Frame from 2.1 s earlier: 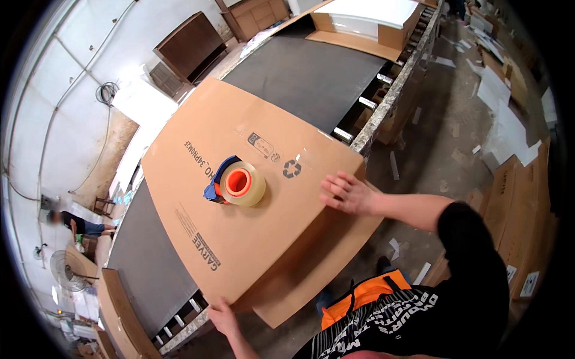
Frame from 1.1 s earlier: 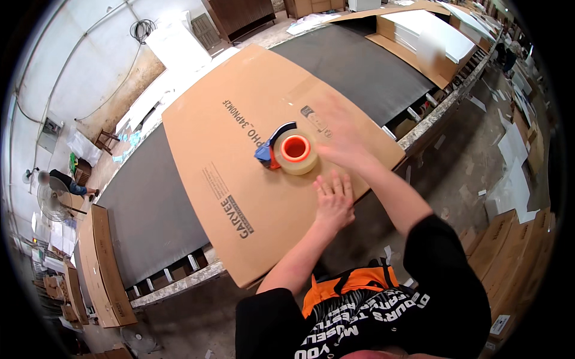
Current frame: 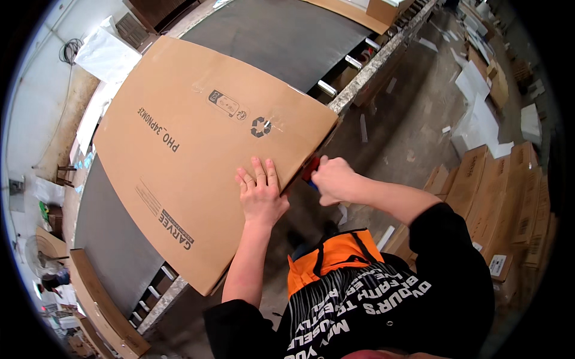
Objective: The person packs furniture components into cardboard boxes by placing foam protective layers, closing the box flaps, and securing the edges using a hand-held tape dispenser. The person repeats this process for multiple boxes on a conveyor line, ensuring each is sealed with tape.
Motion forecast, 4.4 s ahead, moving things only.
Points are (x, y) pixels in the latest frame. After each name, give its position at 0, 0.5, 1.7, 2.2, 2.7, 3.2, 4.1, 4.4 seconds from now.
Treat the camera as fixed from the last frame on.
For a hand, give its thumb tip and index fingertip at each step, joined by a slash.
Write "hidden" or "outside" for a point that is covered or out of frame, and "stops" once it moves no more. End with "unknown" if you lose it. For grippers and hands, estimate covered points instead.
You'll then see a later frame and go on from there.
blue and orange tape dispenser: (312, 172) (323, 237) (297, 243) (412, 169) (442, 165) (451, 128) (438, 27) (409, 3)
large flat cardboard box: (207, 157) (205, 160) (189, 164) (180, 101) stops
left hand: (281, 193)/(268, 161) (234, 258)/(201, 235) (225, 272)/(223, 260) (369, 166)/(366, 143) (368, 5)/outside (356, 18)/(330, 7) (354, 27)/(332, 23) (385, 19)/(369, 8)
right hand: (331, 198)/(328, 184) (322, 243)/(318, 226) (299, 255)/(293, 237) (410, 182)/(414, 166) (441, 169)/(447, 165) (451, 130)/(453, 126) (443, 30)/(439, 27) (410, 4)/(408, 4)

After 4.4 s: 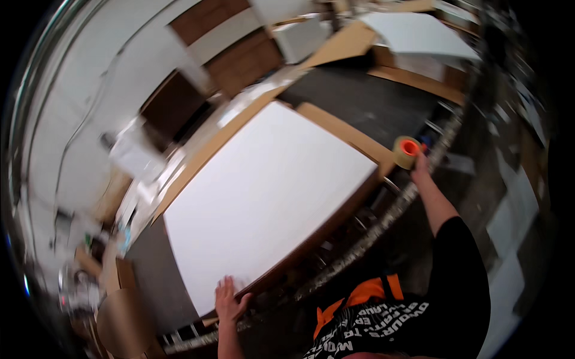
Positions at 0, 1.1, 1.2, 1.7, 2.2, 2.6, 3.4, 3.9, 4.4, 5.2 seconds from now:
blue and orange tape dispenser: (410, 151) (388, 156) (388, 156) (388, 156) (388, 156) (388, 156) (388, 156) (388, 156) (379, 166) (306, 206)
large flat cardboard box: (265, 202) (265, 202) (265, 202) (271, 225) (260, 225) (251, 225) (265, 215) (262, 211) (265, 214) (256, 206)
white foam sheet: (262, 199) (241, 194) (244, 188) (242, 179) (242, 179) (242, 179) (242, 179) hidden hidden hidden
left hand: (246, 297)/(226, 281) (313, 263)/(294, 230) (311, 266)/(295, 233) (309, 273)/(295, 240) (308, 272)/(294, 234) (303, 270)/(291, 238) (279, 265)/(252, 210) (286, 272)/(275, 236) (301, 257)/(288, 223) (309, 248)/(286, 214)
right hand: (412, 151)/(412, 149) (332, 211)/(324, 186) (326, 188)/(319, 168) (292, 85)/(289, 93) unknown

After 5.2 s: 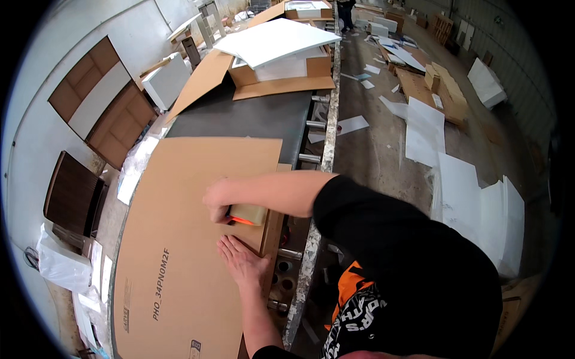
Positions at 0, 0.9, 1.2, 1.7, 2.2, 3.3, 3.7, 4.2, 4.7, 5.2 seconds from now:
blue and orange tape dispenser: (243, 215) (318, 267) (199, 329) (267, 333) outside outside (188, 284) (199, 338) stops
large flat cardboard box: (193, 251) (199, 290) (187, 310) (194, 311) (186, 333) (191, 321) (193, 302) (186, 323) (192, 336) (206, 343)
left hand: (270, 256)/(227, 237) (249, 354)/(216, 339) (249, 349)/(220, 335) (248, 353)/(222, 341) outside outside outside outside outside outside
right hand: (234, 217)/(232, 211) (321, 266)/(307, 249) (203, 328)/(195, 311) (288, 342)/(276, 327) outside/(272, 353) outside (196, 277)/(191, 257) (208, 226)/(214, 207) (262, 326)/(265, 295) (190, 229)/(195, 217)

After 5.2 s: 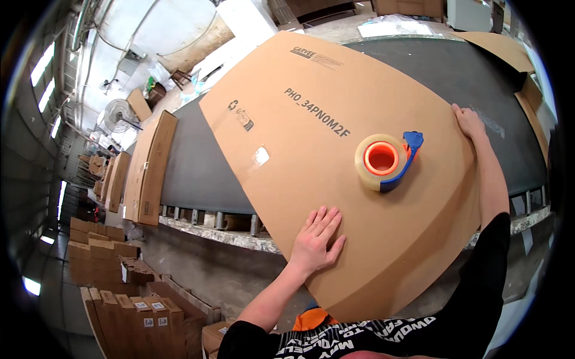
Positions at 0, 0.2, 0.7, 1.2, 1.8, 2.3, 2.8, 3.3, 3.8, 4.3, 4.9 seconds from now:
blue and orange tape dispenser: (385, 161) (385, 161) (385, 161) (385, 161) (317, 208) (384, 199) (383, 266) (317, 260) (261, 250) (271, 298) (292, 265)
large flat cardboard box: (346, 166) (347, 174) (332, 206) (328, 198) (318, 187) (305, 182) (305, 173) (282, 180) (281, 189) (270, 200) (280, 188)
left hand: (342, 238)/(339, 216) (338, 234)/(336, 214) (316, 308)/(316, 271) (304, 280)/(301, 269) (342, 264)/(343, 235) (339, 276)/(342, 242) (323, 272)/(326, 240) (295, 272)/(299, 242) (247, 272)/(230, 236) (242, 275)/(254, 263) (235, 235)/(230, 209)
right hand: (456, 109)/(462, 109) (458, 110)/(464, 118) (428, 256)/(457, 226) (433, 297)/(418, 281) (317, 224)/(340, 229) (373, 235)/(387, 214) (368, 275)/(376, 264) (333, 300)/(338, 293) (230, 254)/(239, 249) (248, 314)/(259, 307) (251, 288)/(259, 263)

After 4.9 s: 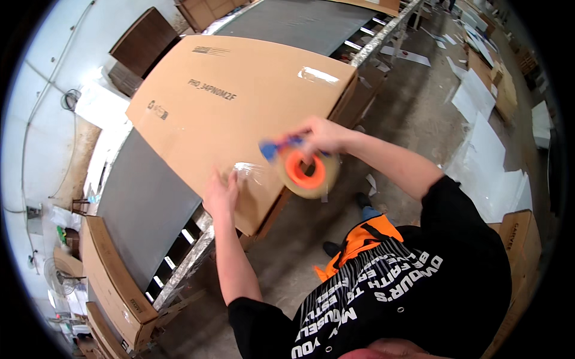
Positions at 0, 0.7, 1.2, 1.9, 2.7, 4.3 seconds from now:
blue and orange tape dispenser: (301, 164) (241, 63) stops
large flat cardboard box: (238, 121) (236, 116) (233, 65) (240, 53) (234, 82) (299, 80)
left hand: (240, 176)/(215, 167) (228, 231)/(235, 215) (260, 127)/(250, 123) (186, 178)/(186, 180) (156, 147)/(147, 156) (314, 150)/(298, 126)
right hand: (300, 155)/(281, 143) (314, 109)/(335, 105) (319, 31)/(323, 18) (301, 40)/(324, 39) (260, 102)/(264, 78) (381, 99)/(369, 101)

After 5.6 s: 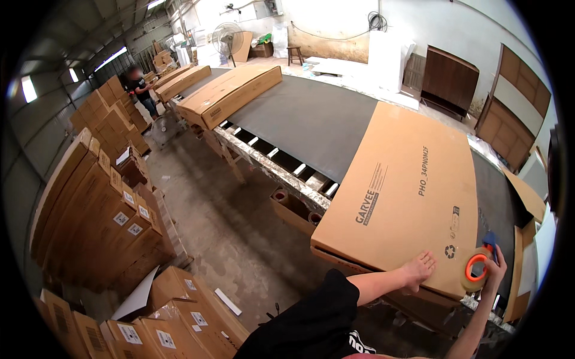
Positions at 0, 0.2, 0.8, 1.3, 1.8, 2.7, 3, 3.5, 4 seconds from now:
blue and orange tape dispenser: (479, 265) (459, 266) (389, 315) (371, 313) (371, 266) (324, 292) (331, 285) (337, 267) (313, 277)
large flat cardboard box: (409, 197) (408, 199) (402, 200) (393, 196) (354, 180) (371, 197) stops
left hand: (413, 289)/(432, 262) (413, 283)/(431, 257) (405, 282)/(423, 258) (323, 256)/(337, 223) (315, 254)/(328, 217) (312, 232)/(318, 244) (322, 238)/(323, 255) (337, 224)/(333, 227) (331, 209)/(327, 204)
right hand: (486, 260)/(490, 245) (462, 259)/(470, 253) (388, 316)/(395, 307) (368, 308)/(381, 299) (342, 242)/(353, 240) (311, 288)/(339, 262) (310, 287)/(332, 262) (310, 278)/(330, 256) (293, 286)/(311, 267)

